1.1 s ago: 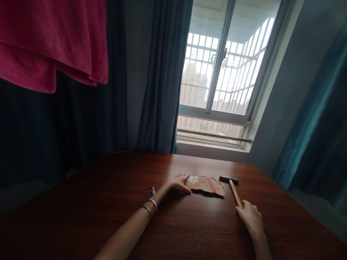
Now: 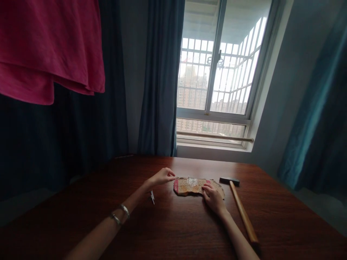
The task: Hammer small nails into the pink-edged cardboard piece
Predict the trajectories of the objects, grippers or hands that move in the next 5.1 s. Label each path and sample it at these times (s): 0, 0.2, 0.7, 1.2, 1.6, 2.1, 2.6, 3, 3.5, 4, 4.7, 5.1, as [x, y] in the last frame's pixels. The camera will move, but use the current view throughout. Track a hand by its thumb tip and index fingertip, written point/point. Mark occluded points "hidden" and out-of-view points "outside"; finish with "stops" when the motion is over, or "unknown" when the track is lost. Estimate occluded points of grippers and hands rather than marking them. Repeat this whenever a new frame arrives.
small metal nail: hidden hidden hidden hidden [180, 176] [193, 187] [196, 188] [196, 190] [200, 191] [200, 188] [192, 179] [191, 179]
left hand: [175, 180]/[176, 177] [156, 185]/[155, 184] [146, 191]/[147, 191] [148, 188]/[149, 189] [179, 179]/[179, 180] [193, 187]/[193, 188] [197, 188]/[196, 190] [197, 191]/[198, 193] [184, 176]/[187, 172] [185, 181]/[190, 177] [188, 179]/[191, 180] [190, 179]/[192, 181]
right hand: [205, 192]/[201, 188] [206, 191]/[201, 188] [206, 191]/[201, 189] [206, 191]/[202, 189] [202, 187]/[198, 184] [197, 188]/[194, 190] [198, 189]/[195, 190] [198, 189]/[196, 192] [201, 188]/[201, 190] [203, 186]/[201, 186] [194, 178]/[192, 176] [193, 178]/[191, 177]

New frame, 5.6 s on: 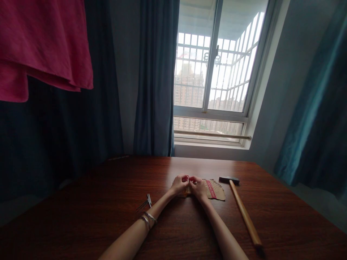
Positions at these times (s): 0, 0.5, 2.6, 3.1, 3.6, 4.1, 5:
wooden-handled hammer: [239, 201] [239, 201] [209, 183] [202, 185] stops
right hand: [191, 181]/[189, 181] [191, 182]/[189, 183] [211, 187]/[211, 182] [205, 191]/[203, 184] stops

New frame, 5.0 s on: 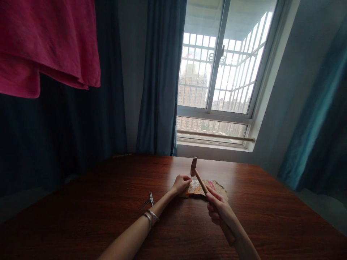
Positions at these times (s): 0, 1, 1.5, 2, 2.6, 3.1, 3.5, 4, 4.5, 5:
wooden-handled hammer: [204, 187] [203, 188] [203, 187] [218, 187] [236, 192] [234, 196] [234, 196] [235, 196] [240, 203] [240, 203]
left hand: [192, 180]/[192, 181] [192, 181]/[192, 182] [192, 181]/[192, 182] [189, 181]/[191, 179] [184, 181]/[188, 178] [183, 181]/[188, 179] [184, 180]/[188, 179] [178, 163]/[180, 163] [147, 200]/[147, 199] [142, 203]/[144, 200]
right hand: [207, 192]/[205, 186] [206, 192]/[204, 186] [207, 193]/[205, 186] [216, 193]/[218, 184] [236, 197]/[238, 194] [235, 200]/[236, 196] [237, 203]/[239, 198] [234, 193]/[235, 185] [222, 195]/[219, 193] [221, 196]/[218, 195]

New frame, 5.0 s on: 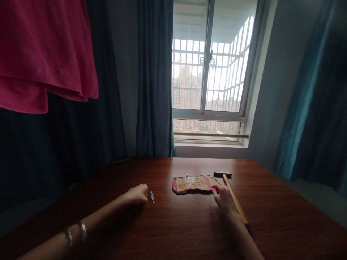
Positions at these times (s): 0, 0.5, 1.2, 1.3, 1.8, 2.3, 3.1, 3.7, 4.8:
wooden-handled hammer: [233, 194] [233, 194] [233, 194] [233, 194] [233, 194] [233, 194] [233, 194] [233, 194] [226, 183]
small metal nail: hidden [151, 194] [193, 192] [193, 192] [194, 177] [190, 177] stops
left hand: [144, 200]/[145, 198] [150, 193]/[148, 195] [196, 194]/[195, 198] [195, 194]/[194, 197] [180, 169]/[182, 170] [182, 170]/[184, 170] [190, 177]/[189, 174] [191, 177]/[190, 176] [190, 177]/[189, 178]
right hand: [214, 188]/[211, 187] [214, 188]/[210, 187] [194, 192]/[191, 192] [194, 192]/[192, 192] [194, 174]/[192, 174] [191, 175]/[189, 175] [191, 178]/[189, 179] [191, 179]/[189, 180] [227, 188]/[224, 187]

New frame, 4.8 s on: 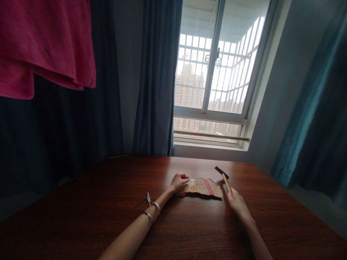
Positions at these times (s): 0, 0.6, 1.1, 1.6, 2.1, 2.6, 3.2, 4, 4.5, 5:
wooden-handled hammer: [228, 188] [204, 184] [201, 186] [201, 186] [201, 185] [200, 186] [201, 186] [200, 185] [199, 187] [216, 187]
right hand: [229, 193]/[226, 192] [206, 189]/[205, 181] [203, 190]/[202, 182] [204, 189]/[202, 183] [204, 190]/[202, 183] [203, 190]/[201, 184] [203, 190]/[202, 183] [201, 191]/[200, 184] [202, 193]/[200, 185] [215, 192]/[217, 183]

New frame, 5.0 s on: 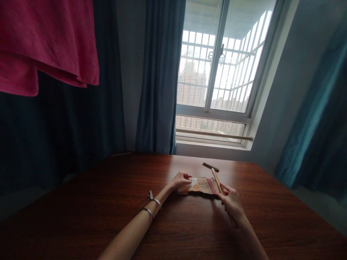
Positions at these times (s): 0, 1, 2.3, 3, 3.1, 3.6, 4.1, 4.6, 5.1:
wooden-handled hammer: [220, 186] [232, 191] [239, 198] stops
small metal nail: hidden hidden hidden hidden hidden hidden [185, 185] [199, 193] [198, 194]
right hand: [218, 191]/[219, 183] [235, 198]/[234, 190] [205, 198]/[203, 188] [207, 199]/[204, 188] [207, 199]/[204, 188] [207, 198]/[204, 189] [207, 192]/[203, 189] [201, 195]/[198, 190] [199, 195]/[198, 190]

